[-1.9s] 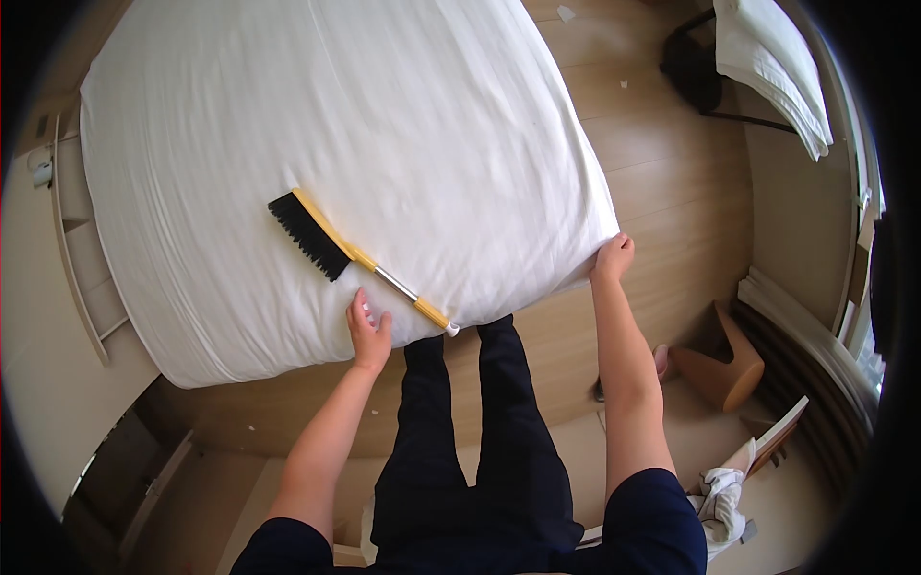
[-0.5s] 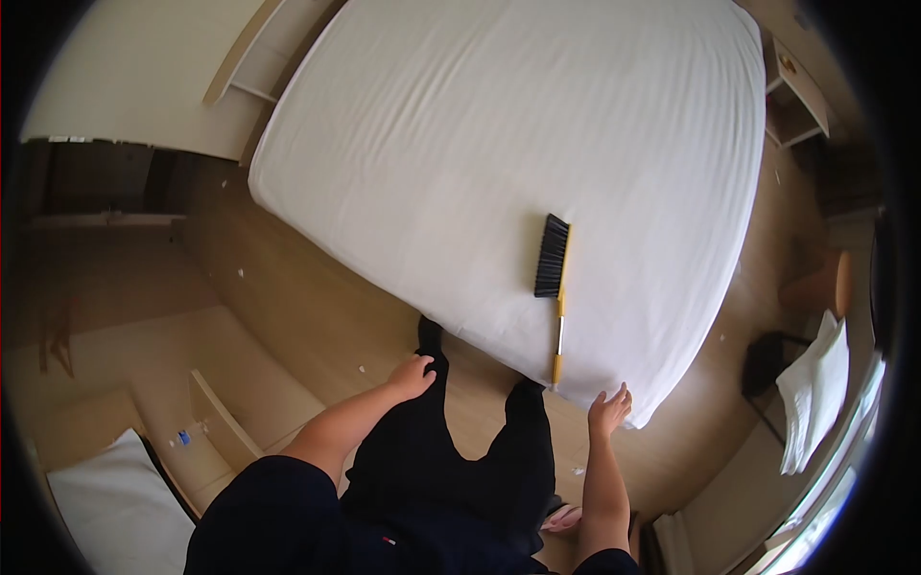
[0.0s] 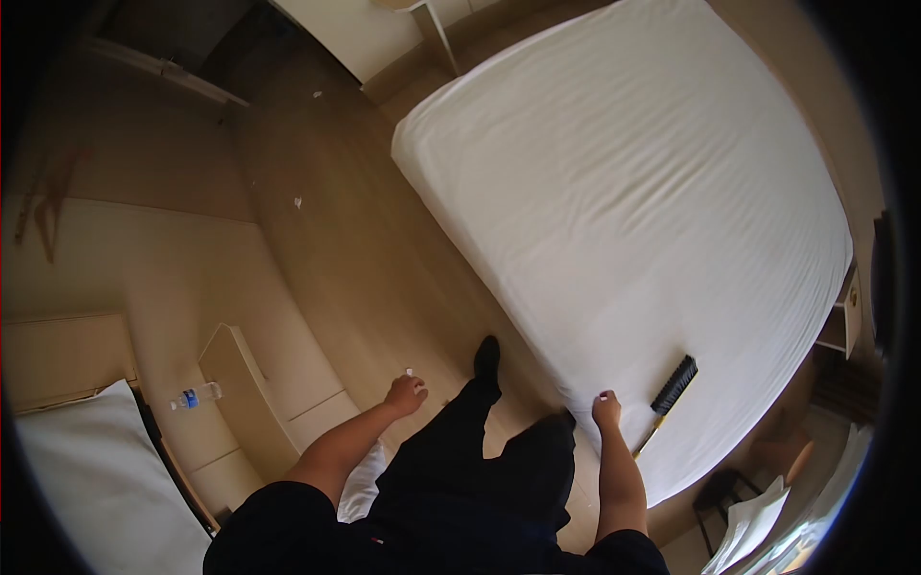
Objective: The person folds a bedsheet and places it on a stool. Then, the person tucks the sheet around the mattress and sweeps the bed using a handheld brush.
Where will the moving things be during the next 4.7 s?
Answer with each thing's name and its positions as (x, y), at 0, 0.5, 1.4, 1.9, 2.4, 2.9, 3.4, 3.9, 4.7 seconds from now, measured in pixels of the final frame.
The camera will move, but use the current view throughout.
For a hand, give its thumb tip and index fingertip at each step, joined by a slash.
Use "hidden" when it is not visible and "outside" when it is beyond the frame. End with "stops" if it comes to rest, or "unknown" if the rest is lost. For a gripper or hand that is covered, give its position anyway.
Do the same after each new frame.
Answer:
white bedsheet: (633, 230) (633, 230) (600, 177) (599, 193) (614, 191) (617, 188) (618, 209) stops
left hand: (426, 391)/(422, 384) (388, 178)/(382, 168) (404, 120)/(403, 133) (400, 128)/(398, 139) (431, 110)/(427, 109) (439, 101)/(442, 86) (433, 119)/(430, 106) (423, 146)/(432, 130) (367, 132)/(376, 136)
right hand: (599, 398)/(602, 396) (545, 286)/(548, 287) (455, 261)/(461, 266) (454, 257)/(459, 264) (465, 278)/(469, 284) (476, 287)/(481, 294) (477, 307)/(481, 313) (462, 285)/(466, 291) (369, 362)/(374, 367)

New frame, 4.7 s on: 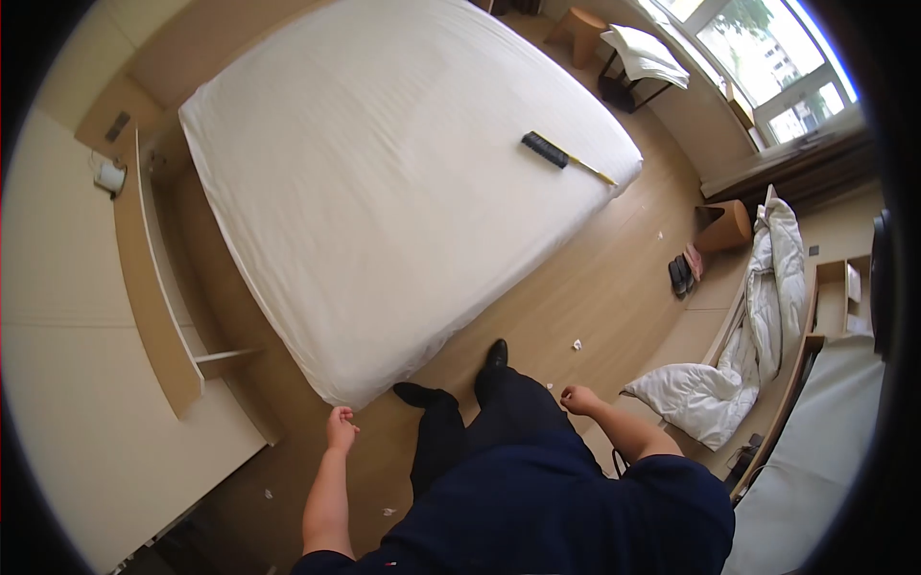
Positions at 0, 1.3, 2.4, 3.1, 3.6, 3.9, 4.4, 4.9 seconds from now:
yellow hand brush with black bristles: (567, 158) (567, 158) (684, 145) (744, 85) (760, 69) (757, 73) (748, 71) (750, 66)
left hand: (348, 422)/(352, 414) (605, 179)/(601, 176) (689, 139)/(691, 141) (744, 107)/(744, 108) (707, 103)/(702, 102) (716, 125)/(712, 127) stops
right hand: (562, 398)/(564, 395) (693, 326)/(690, 329) (738, 195)/(735, 196) (746, 109)/(742, 111) (755, 99)/(754, 99) (752, 107)/(752, 107) (747, 111)/(747, 111) (744, 106)/(746, 109)

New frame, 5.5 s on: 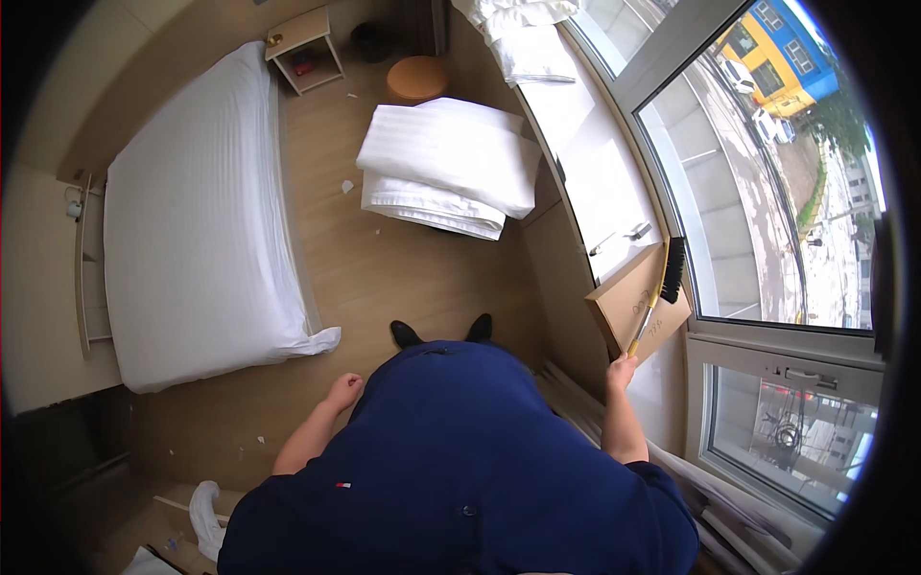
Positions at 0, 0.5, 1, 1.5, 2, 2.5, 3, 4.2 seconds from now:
yellow hand brush with black bristles: (658, 295) (646, 300) (631, 307) (624, 304) stops
left hand: (362, 381)/(361, 380) (358, 374)/(356, 375) (313, 306)/(321, 308) (124, 490)/(85, 419) (130, 557)/(92, 520) outside/(114, 552) (363, 312)/(355, 275) (318, 376)/(322, 381)
right hand: (625, 352)/(627, 359) (618, 357)/(631, 357) (595, 328)/(613, 318) (568, 338)/(583, 325) (561, 344)/(574, 332) (555, 347)/(564, 337) (555, 358)/(564, 349) (487, 314)/(495, 305)

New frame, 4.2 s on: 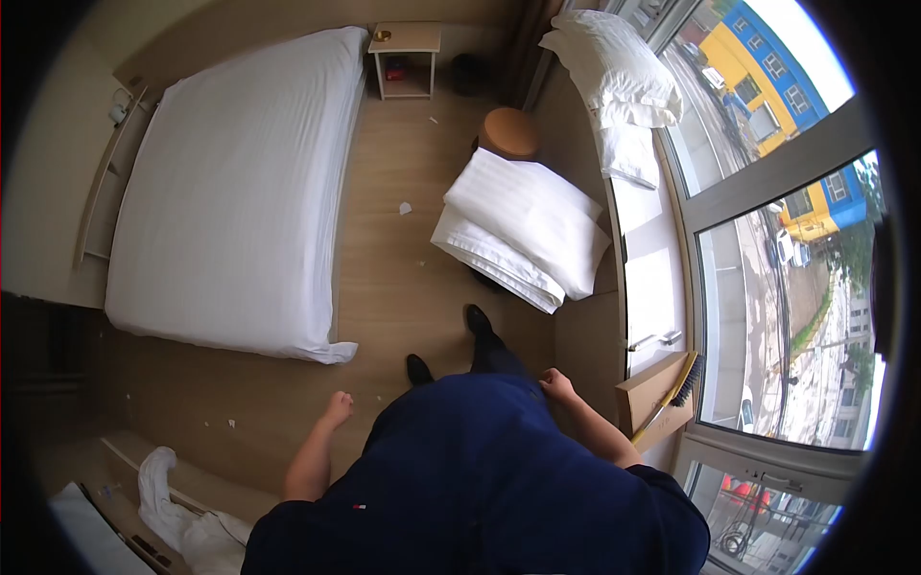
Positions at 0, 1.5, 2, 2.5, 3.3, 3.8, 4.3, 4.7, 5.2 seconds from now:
left hand: (351, 395)/(352, 401) (414, 474)/(409, 466) (401, 475)/(397, 470) (391, 464)/(391, 456) (469, 470)/(470, 465) (289, 502)/(290, 498) (151, 439)/(155, 437) (116, 444)/(118, 442) (25, 400)/(24, 399)
right hand: (538, 382)/(545, 376) (463, 324)/(460, 317) (430, 324)/(430, 320) (414, 309)/(414, 304) (386, 270)/(387, 269) (294, 335)/(296, 335) (226, 349)/(227, 342) (109, 356)/(110, 353) (136, 353)/(138, 349)

